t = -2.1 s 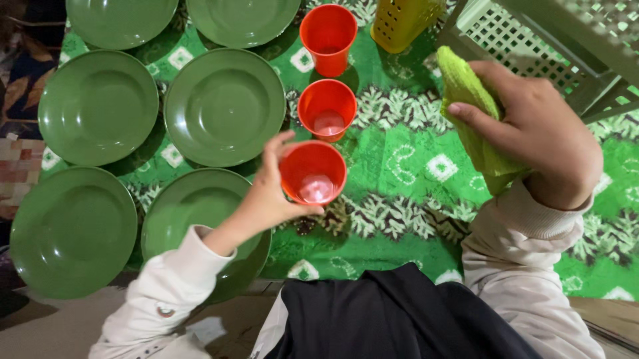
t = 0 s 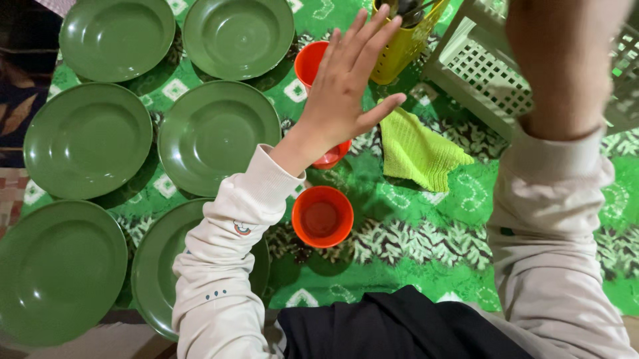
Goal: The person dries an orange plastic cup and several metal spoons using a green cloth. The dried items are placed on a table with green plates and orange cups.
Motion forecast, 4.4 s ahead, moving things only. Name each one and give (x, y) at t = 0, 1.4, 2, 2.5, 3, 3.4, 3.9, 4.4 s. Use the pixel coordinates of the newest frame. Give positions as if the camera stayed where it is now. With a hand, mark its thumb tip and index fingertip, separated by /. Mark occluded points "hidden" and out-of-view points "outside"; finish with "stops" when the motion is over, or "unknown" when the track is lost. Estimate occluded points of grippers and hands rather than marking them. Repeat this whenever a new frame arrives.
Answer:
lime green cloth: (417, 150) (438, 164) (528, 108) (457, 156) (403, 171) (427, 151) (431, 148) (400, 164)
metal spoon: hidden (427, 83) (446, 148) (423, 167) (404, 147) (398, 161) (401, 159) (401, 138)
left hand: (403, 97)/(393, 26) (420, 118)/(418, 47) (448, 176)/(442, 113) (415, 203)/(413, 152) (381, 200)/(381, 160) (386, 203)/(393, 162) (387, 200)/(395, 166) (373, 208)/(379, 162)

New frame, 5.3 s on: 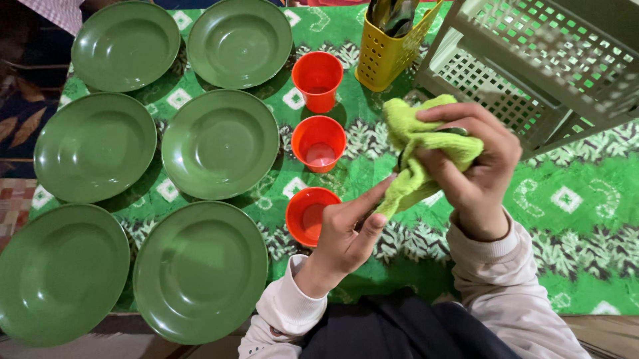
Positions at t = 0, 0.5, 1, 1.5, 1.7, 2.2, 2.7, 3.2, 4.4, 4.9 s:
lime green cloth: (427, 150) (398, 159) (416, 157) (461, 143) (443, 143) (469, 133) (423, 153) (416, 153) (441, 142) (392, 170)
metal spoon: (404, 165) (400, 146) (420, 145) (420, 164) (411, 163) (424, 163) (428, 139) (423, 135) (448, 132) (432, 134)
left hand: (385, 213)/(390, 174) (369, 205)/(377, 173) (384, 208)/(389, 176) (394, 212)/(400, 177) (391, 208)/(396, 174) (398, 210)/(402, 176) (387, 203)/(396, 169) (383, 201)/(390, 171) (371, 193)/(380, 172) (368, 192)/(368, 177)
right hand: (425, 149)/(430, 139) (399, 158)/(397, 136) (419, 155)/(416, 131) (459, 140)/(465, 130) (443, 141)/(446, 132) (464, 135)/(472, 122) (427, 148)/(427, 128) (419, 146)/(415, 126) (447, 135)/(437, 111) (403, 166)/(403, 157)

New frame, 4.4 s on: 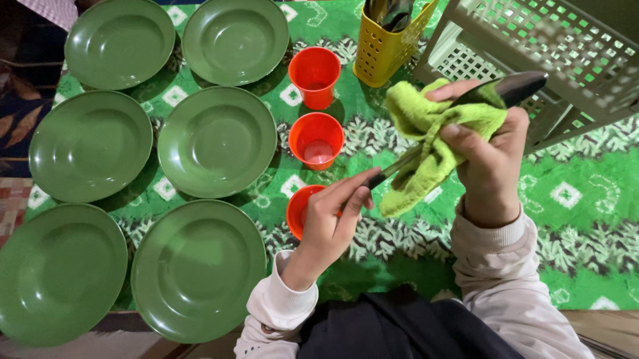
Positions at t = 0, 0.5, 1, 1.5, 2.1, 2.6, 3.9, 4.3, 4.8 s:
lime green cloth: (437, 140) (388, 169) (380, 171) (383, 169) (401, 160) (417, 155) (408, 161) (373, 183) (393, 165)
metal spoon: (444, 130) (428, 132) (418, 129) (419, 123) (432, 125) (442, 124) (431, 131) (409, 140) (423, 133)
left hand: (367, 192)/(377, 171) (364, 191)/(365, 176) (365, 188)/(363, 175) (366, 191)/(366, 178) (374, 196)/(375, 177) (382, 200)/(382, 179) (370, 204)/(373, 186) (359, 202)/(361, 191) (366, 203)/(368, 187)
right hand: (443, 133)/(433, 109) (399, 164)/(399, 155) (386, 163)/(387, 156) (388, 159)/(385, 148) (402, 157)/(400, 149) (418, 147)/(412, 130) (416, 150)/(403, 137) (371, 180)/(373, 173) (395, 160)/(396, 159)

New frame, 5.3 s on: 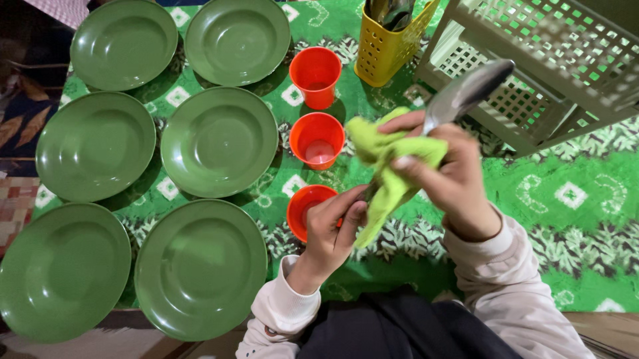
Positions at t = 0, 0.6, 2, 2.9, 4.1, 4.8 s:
lime green cloth: (393, 165) (402, 157) (360, 204) (341, 314) (285, 237) (295, 259)
metal spoon: (421, 134) (420, 130) (391, 156) (0, 163) (128, 87) (140, 81)
left hand: (364, 204)/(366, 187) (361, 202)/(364, 185) (343, 221)/(355, 215) (80, 142)/(98, 131) (154, 89)/(144, 90) (163, 99)/(144, 82)
right hand: (396, 162)/(398, 154) (413, 147)/(401, 127) (361, 207)/(375, 198) (309, 317)/(304, 297) (317, 266)/(261, 218) (329, 287)/(269, 237)

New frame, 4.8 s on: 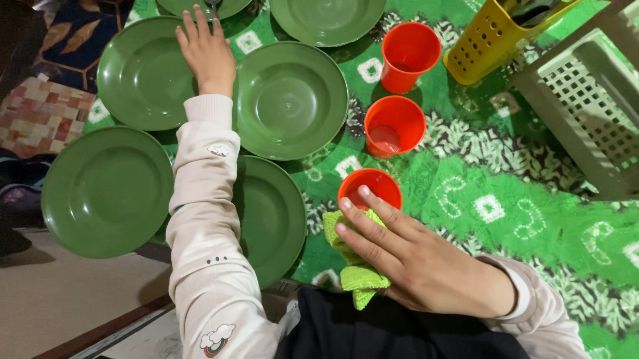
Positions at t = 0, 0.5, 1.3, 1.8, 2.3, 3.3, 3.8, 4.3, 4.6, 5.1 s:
lime green cloth: (357, 254) (447, 242) (528, 226) outside (565, 187) (534, 217) (559, 209) (568, 228) (571, 232) (595, 233)
metal spoon: hidden hidden (522, 4) (626, 16) (584, 169) (529, 184) (501, 201) (498, 217) (498, 221) (512, 226)
left hand: (227, 41)/(212, 17) (334, 29)/outside outside outside (553, 192)/(562, 165) (466, 216)/(457, 212) (452, 214)/(435, 210) (456, 226)/(444, 218) (460, 230)/(445, 221) (467, 234)/(451, 226)
right hand: (383, 290)/(340, 227) (475, 280)/(461, 199) (531, 264)/(555, 174) outside (529, 205)/(548, 152) (538, 213)/(532, 189) (605, 183)/(556, 170) (595, 218)/(575, 195) (616, 219)/(577, 201) (636, 222)/(606, 198)

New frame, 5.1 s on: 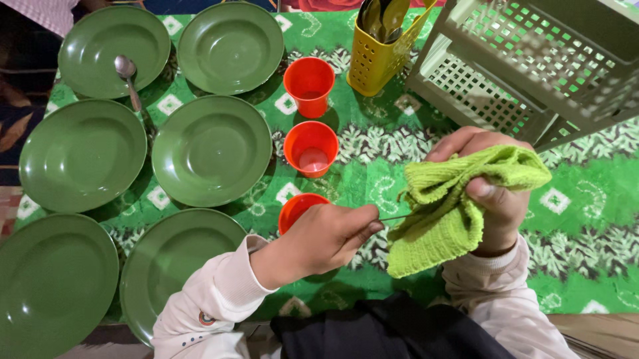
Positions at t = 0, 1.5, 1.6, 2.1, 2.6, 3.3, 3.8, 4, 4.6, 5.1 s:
lime green cloth: (454, 202) (454, 200) (456, 201) (429, 213) (435, 214) (420, 212) (448, 210) (433, 209) (453, 210) (413, 215)
metal spoon: (409, 213) (412, 212) (415, 212) (422, 193) (425, 195) (416, 194) (415, 213) (414, 204) (417, 214) (422, 190)
left hand: (377, 231)/(364, 227) (379, 227)/(367, 227) (380, 228)/(367, 228) (382, 226)/(377, 225) (384, 225)/(377, 224) (376, 224)/(372, 223) (385, 228)/(376, 226) (383, 225)/(376, 223) (389, 228)/(376, 226) (383, 226)/(387, 220)
right hand: (471, 186)/(457, 172) (469, 183)/(458, 163) (477, 182)/(463, 166) (431, 213)/(435, 189) (451, 206)/(442, 187) (429, 208)/(426, 190) (466, 197)/(455, 184) (442, 203)/(439, 185) (473, 196)/(460, 181) (413, 218)/(419, 193)

